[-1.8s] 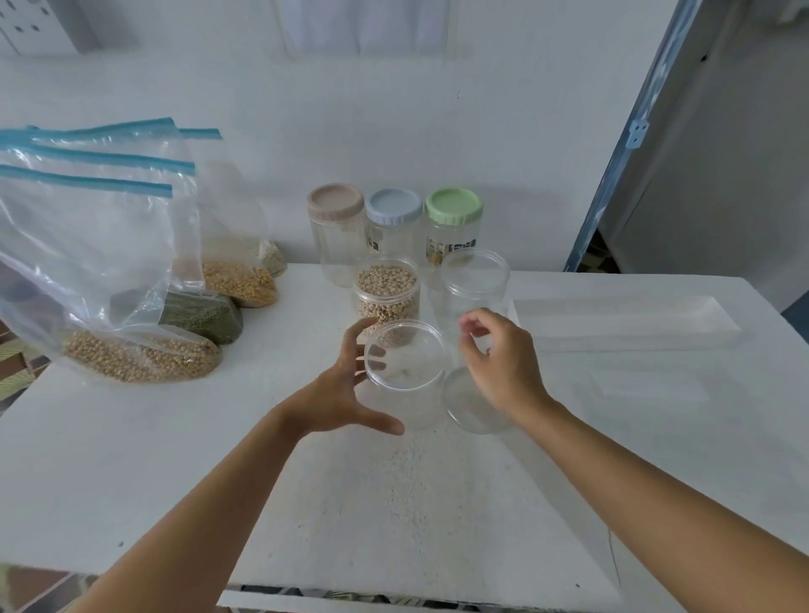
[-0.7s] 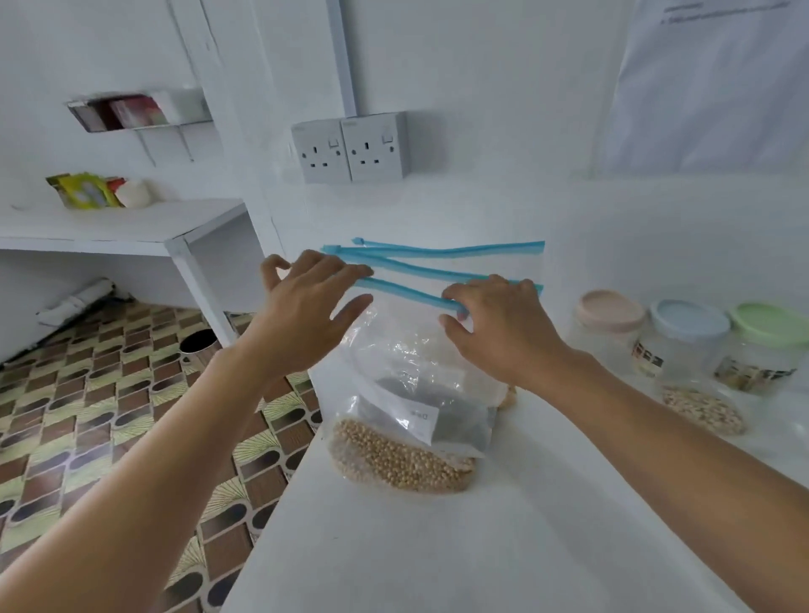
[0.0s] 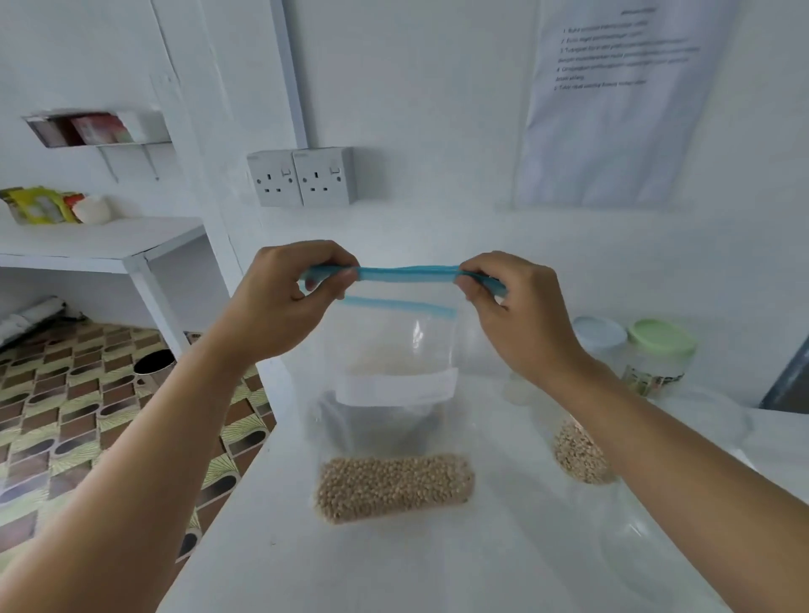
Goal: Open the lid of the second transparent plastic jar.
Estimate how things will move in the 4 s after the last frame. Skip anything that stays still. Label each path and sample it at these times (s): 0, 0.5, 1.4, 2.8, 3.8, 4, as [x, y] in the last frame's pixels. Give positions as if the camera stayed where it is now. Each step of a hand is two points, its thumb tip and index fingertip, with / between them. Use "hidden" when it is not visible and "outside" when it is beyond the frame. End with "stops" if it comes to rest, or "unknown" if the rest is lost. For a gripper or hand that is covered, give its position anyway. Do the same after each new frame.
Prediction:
clear zip bag of tan beans: [398, 394] [488, 431] [477, 440] [466, 450] [469, 439] [468, 441]
left hand: [352, 271]/[355, 279] [449, 321]/[456, 333] [441, 348]/[428, 344] [392, 358]/[391, 368] [379, 334]/[363, 375] [434, 304]/[440, 341]
right hand: [463, 274]/[458, 278] [549, 301]/[544, 307] [517, 315]/[522, 307] [448, 344]/[448, 345] [542, 289]/[537, 285] [515, 307]/[552, 277]

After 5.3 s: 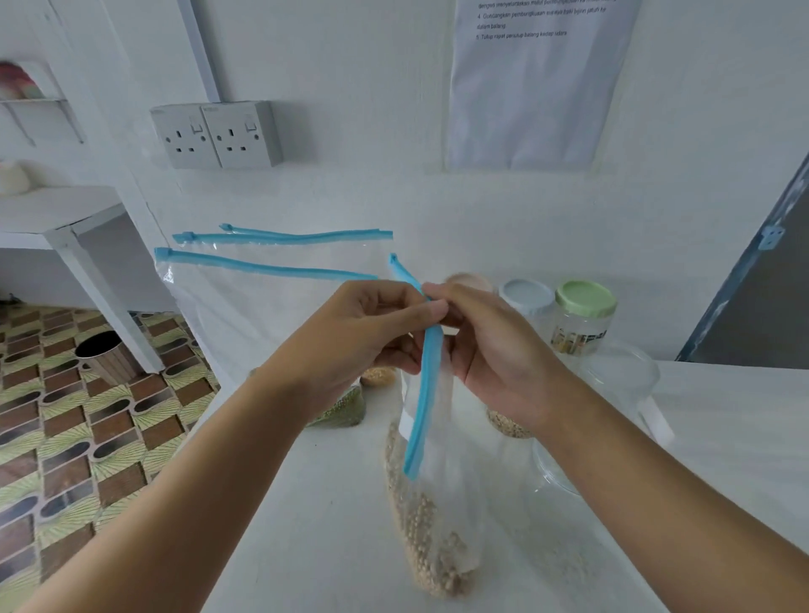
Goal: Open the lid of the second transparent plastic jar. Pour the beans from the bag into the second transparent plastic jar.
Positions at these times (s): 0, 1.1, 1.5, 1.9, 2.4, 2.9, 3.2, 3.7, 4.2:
clear zip bag of tan beans: [430, 449] [446, 474] [466, 483] [457, 477] [450, 459] [477, 435] [429, 415] [410, 403] [412, 388]
left hand: [446, 307]/[441, 332] [318, 408]/[284, 431] [415, 427]/[376, 458] [360, 327]/[353, 383] [417, 379]/[423, 360] [382, 359]/[382, 371] [339, 332]/[340, 344] [331, 409]/[332, 375] [286, 422]/[270, 429]
right hand: [423, 290]/[416, 313] [552, 346]/[590, 365] [505, 381]/[485, 369] [404, 282]/[472, 337] [475, 320]/[476, 322] [471, 278]/[487, 276] [453, 260]/[466, 262] [434, 273]/[446, 268] [449, 259]/[462, 260]

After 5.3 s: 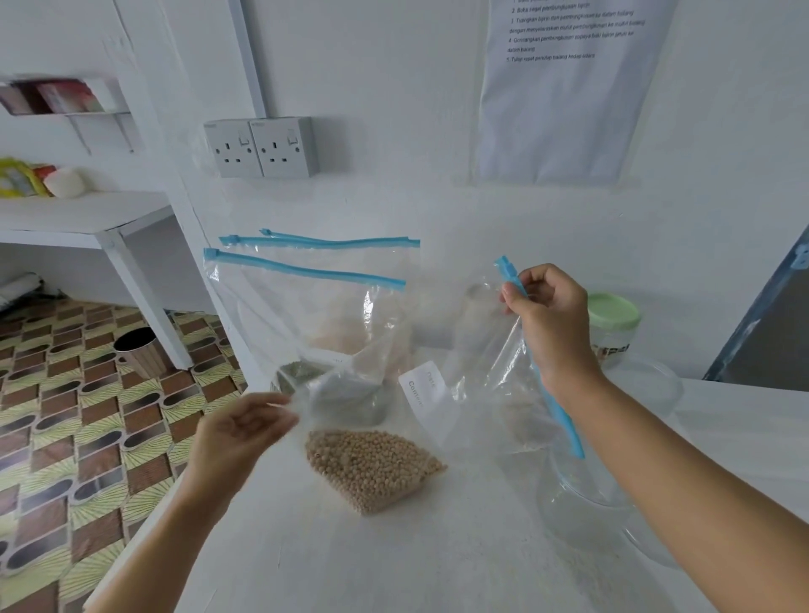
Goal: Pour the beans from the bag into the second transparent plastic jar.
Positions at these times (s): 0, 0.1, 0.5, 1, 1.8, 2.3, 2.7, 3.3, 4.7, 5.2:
clear zip bag of tan beans: [430, 398] [430, 399] [426, 401] [412, 398] [415, 387] [439, 333] [476, 342] [482, 347] [525, 353] [527, 350]
left hand: [293, 427]/[290, 401] [295, 429]/[290, 405] [274, 417]/[273, 415] [261, 405]/[252, 384] [256, 380]/[272, 379] [260, 241]/[277, 249] [290, 240]/[307, 249] [333, 230]/[345, 246] [391, 195]/[410, 213] [392, 186]/[412, 203]
right hand: [510, 288]/[519, 290] [511, 287]/[520, 292] [498, 284]/[515, 295] [487, 287]/[501, 298] [506, 266]/[509, 282] [612, 229]/[618, 254] [651, 238]/[668, 268] [684, 274]/[680, 308] [713, 303]/[725, 339] [720, 298]/[736, 337]

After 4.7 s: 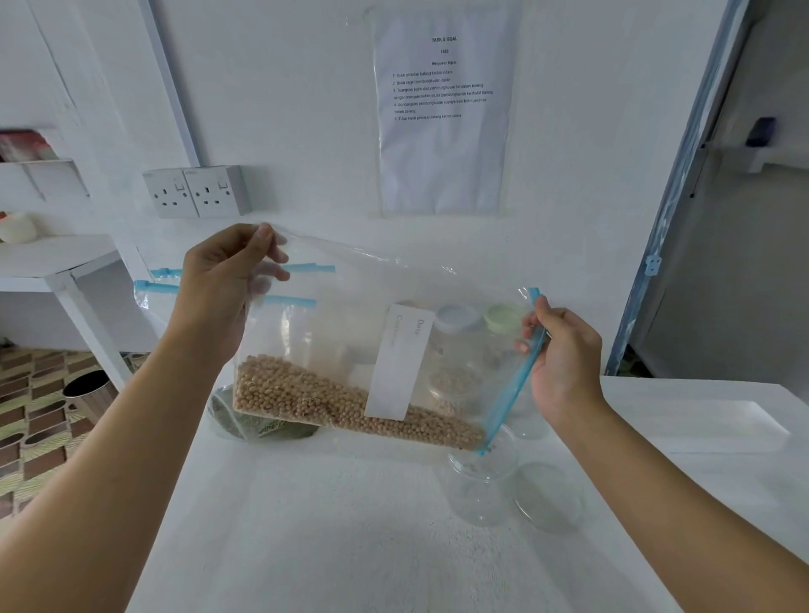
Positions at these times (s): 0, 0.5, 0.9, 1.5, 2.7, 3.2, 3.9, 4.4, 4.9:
clear zip bag of tan beans: [386, 348] [383, 344] [384, 341] [386, 338] [393, 338] [390, 338] [390, 335] stops
left hand: [267, 229]/[281, 242] [265, 223]/[277, 235] [268, 218]/[279, 231] [272, 213]/[286, 227] [284, 212]/[297, 226] [281, 209]/[294, 223] [280, 202]/[295, 217] [279, 196]/[294, 210] [278, 195]/[291, 208]

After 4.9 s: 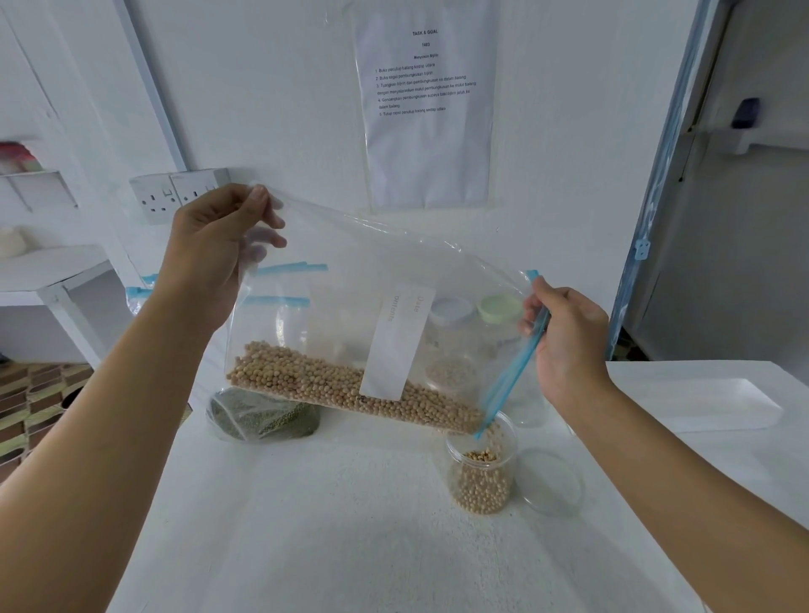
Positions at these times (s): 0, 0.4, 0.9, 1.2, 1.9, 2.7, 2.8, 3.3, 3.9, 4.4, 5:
clear zip bag of tan beans: [380, 325] [378, 324] [381, 324] [379, 322] [382, 318] [378, 319] [378, 320] [380, 318] [383, 318] [380, 316] [371, 309]
left hand: [264, 194]/[278, 207] [261, 190]/[276, 204] [262, 191]/[276, 206] [262, 191]/[277, 204] [266, 189]/[281, 201] [262, 186]/[278, 198] [260, 185]/[275, 197] [262, 183]/[274, 197] [265, 182]/[281, 192] [264, 180]/[279, 193] [256, 170]/[271, 184]

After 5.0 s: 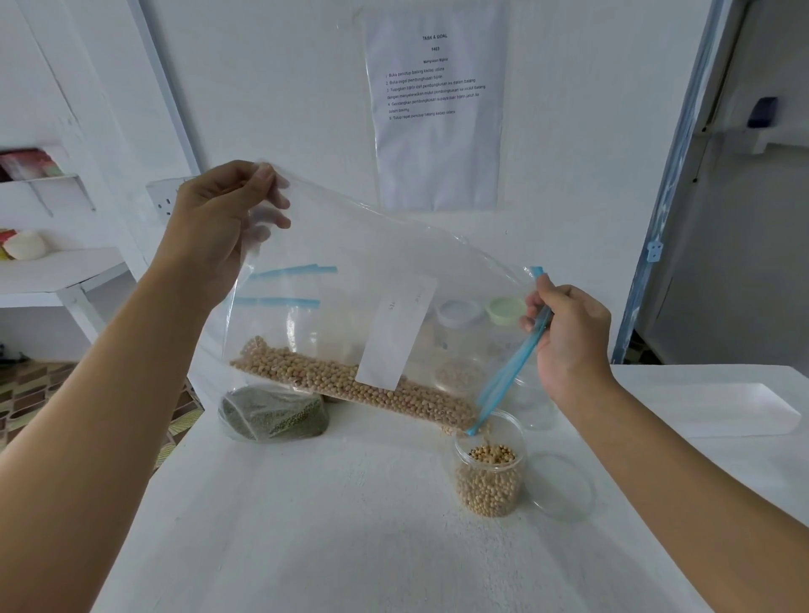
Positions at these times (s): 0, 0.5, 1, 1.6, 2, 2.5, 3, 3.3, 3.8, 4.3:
clear zip bag of tan beans: [380, 311] [380, 309] [382, 309] [383, 307] [386, 307] [388, 305] [392, 309] stops
left hand: [269, 174]/[284, 188] [270, 169]/[285, 183] [274, 168]/[287, 183] [276, 166]/[290, 180] [285, 167]/[300, 180] [286, 163]/[303, 176] [292, 166]/[303, 182] [293, 169]/[306, 184] [301, 169]/[311, 184] [304, 169]/[315, 186]
right hand: [539, 278]/[546, 305] [541, 279]/[549, 306] [545, 279]/[551, 305] [542, 278]/[549, 303] [544, 282]/[551, 306] [545, 280]/[553, 306] [550, 284]/[557, 310] [551, 285]/[558, 310] stops

